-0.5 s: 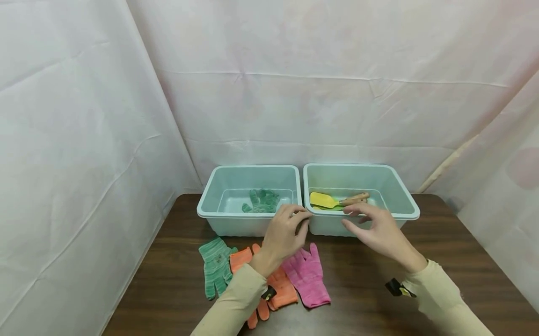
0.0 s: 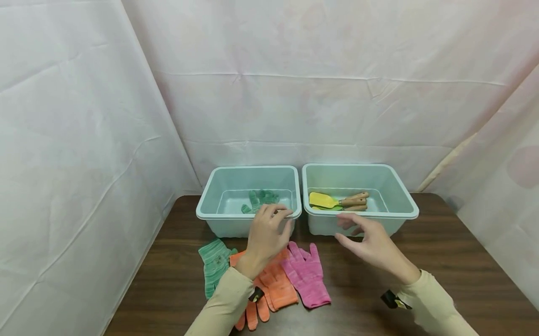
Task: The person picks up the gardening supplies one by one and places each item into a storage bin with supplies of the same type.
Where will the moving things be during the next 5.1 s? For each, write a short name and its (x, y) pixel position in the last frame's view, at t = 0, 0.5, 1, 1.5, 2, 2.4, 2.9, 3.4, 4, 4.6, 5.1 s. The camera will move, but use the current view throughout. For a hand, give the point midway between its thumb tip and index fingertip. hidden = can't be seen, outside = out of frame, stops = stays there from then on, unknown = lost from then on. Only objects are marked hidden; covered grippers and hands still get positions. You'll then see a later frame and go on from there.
pink glove: (307, 274) (307, 274) (307, 274) (307, 274) (307, 274) (307, 274) (308, 275) (308, 274) (315, 271) (311, 259) (310, 251)
left hand: (291, 218) (272, 217) (256, 213) (239, 211) (218, 210) (217, 215) stops
right hand: (336, 229) (324, 247) (312, 264) (308, 273) (306, 280) (307, 282) (308, 283) (309, 276) (317, 272) (314, 260) (315, 251)

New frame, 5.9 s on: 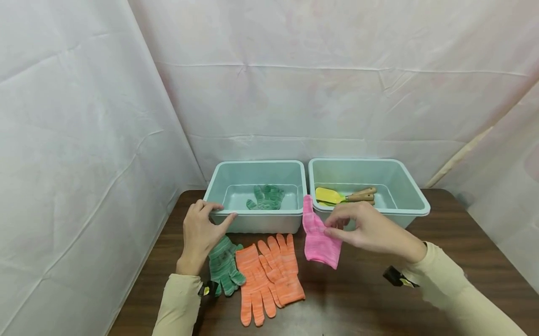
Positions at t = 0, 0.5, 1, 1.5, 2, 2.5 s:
pink glove: (321, 236) (325, 220) (322, 212) (320, 203) (318, 197) (310, 190)
right hand: (325, 235) (331, 220) (327, 211) (326, 203) (323, 196) (316, 189)

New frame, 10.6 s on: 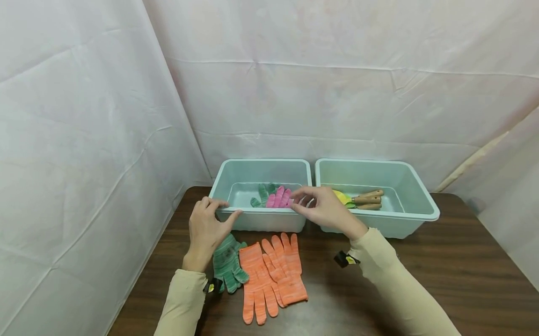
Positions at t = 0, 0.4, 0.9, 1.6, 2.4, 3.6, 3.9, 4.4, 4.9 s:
right hand: (289, 205) (290, 218) (288, 232) (283, 250) (282, 267) (287, 271) (289, 270) (289, 263) (288, 256)

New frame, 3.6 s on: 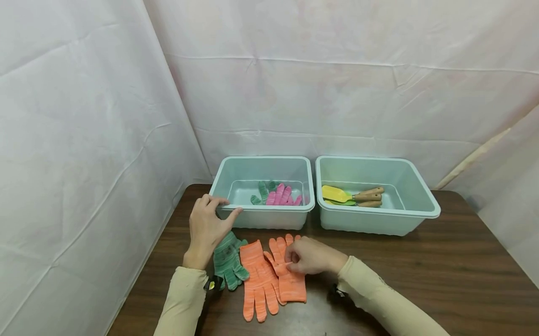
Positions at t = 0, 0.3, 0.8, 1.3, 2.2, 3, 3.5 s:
orange glove: (287, 269) (288, 270) (288, 264) (288, 258) (284, 238) (280, 218) (281, 209)
right hand: (287, 269) (289, 268) (289, 261) (288, 253) (286, 234) (283, 213) (284, 204)

